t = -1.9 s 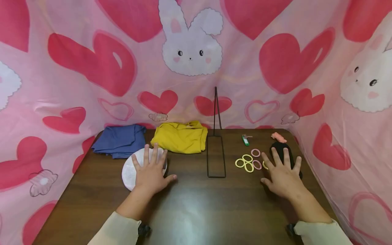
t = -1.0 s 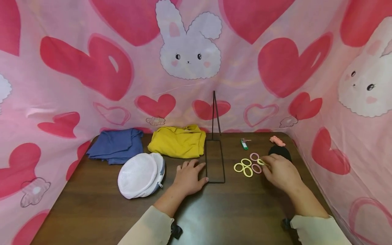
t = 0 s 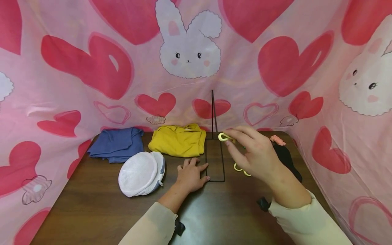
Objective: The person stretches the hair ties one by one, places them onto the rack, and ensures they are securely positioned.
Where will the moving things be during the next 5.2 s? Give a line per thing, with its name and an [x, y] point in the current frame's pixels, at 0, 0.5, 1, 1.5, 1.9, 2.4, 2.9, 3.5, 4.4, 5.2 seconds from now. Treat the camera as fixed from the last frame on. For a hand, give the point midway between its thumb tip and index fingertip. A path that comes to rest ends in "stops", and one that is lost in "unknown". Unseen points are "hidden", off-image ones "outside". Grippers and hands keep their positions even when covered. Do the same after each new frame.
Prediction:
yellow hair tie: [224, 137] [218, 132] [216, 115] [215, 100] [215, 95] [212, 98] stops
right hand: [226, 139] [220, 133] [219, 116] [217, 100] [217, 94] [226, 103] [234, 118] [245, 141] [258, 154] [256, 155]

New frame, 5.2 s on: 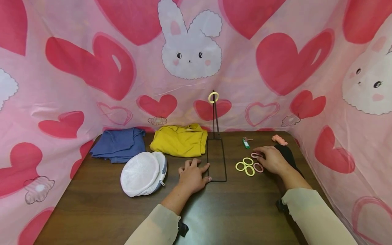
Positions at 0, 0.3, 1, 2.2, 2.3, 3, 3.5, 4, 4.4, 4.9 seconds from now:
pink hair tie: [256, 155] [256, 154] [251, 149] [234, 138] [233, 136] [223, 136] [220, 131] [219, 119] [217, 110] [215, 100]
right hand: [258, 155] [257, 153] [252, 149] [236, 139] [235, 138] [226, 137] [223, 133] [222, 122] [219, 113] [218, 102]

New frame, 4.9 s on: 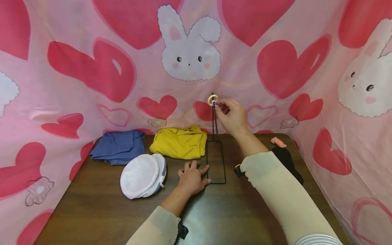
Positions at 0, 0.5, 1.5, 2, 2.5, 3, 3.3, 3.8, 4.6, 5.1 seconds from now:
pink hair tie: [257, 169] [257, 169] [257, 169] [257, 169] [257, 169] [257, 169] [258, 167] [256, 163] [246, 150] [236, 146]
right hand: [217, 105] [217, 102] [232, 128] [241, 147] [253, 162] [256, 168] [257, 168] [256, 163] [247, 151] [238, 147]

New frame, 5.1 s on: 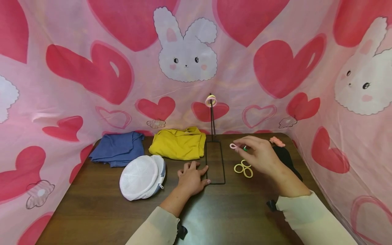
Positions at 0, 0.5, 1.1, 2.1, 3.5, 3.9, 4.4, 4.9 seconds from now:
pink hair tie: [234, 146] [224, 142] [217, 137] [213, 109] [211, 103] stops
right hand: [236, 148] [226, 146] [218, 141] [215, 111] [227, 130] [235, 141] [243, 153] [248, 161]

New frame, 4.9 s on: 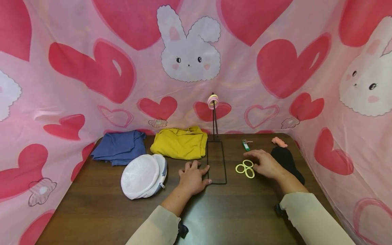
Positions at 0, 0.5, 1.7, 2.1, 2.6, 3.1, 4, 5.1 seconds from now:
yellow hair tie: [248, 163] [248, 163] [244, 159] [242, 155] [235, 147] [229, 140] [220, 128] [219, 105]
right hand: [250, 161] [249, 162] [245, 158] [243, 155] [238, 148] [233, 142] [223, 129] [219, 104]

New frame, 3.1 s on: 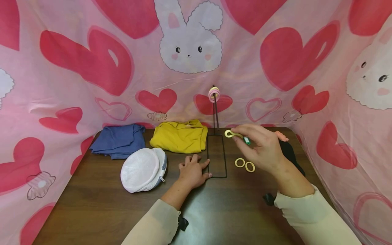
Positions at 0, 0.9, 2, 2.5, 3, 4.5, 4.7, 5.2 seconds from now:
yellow hair tie: [230, 134] [221, 122] [220, 98] [214, 99] stops
right hand: [234, 137] [224, 123] [220, 98] [225, 110] [229, 123] [248, 165] [249, 167] [252, 165]

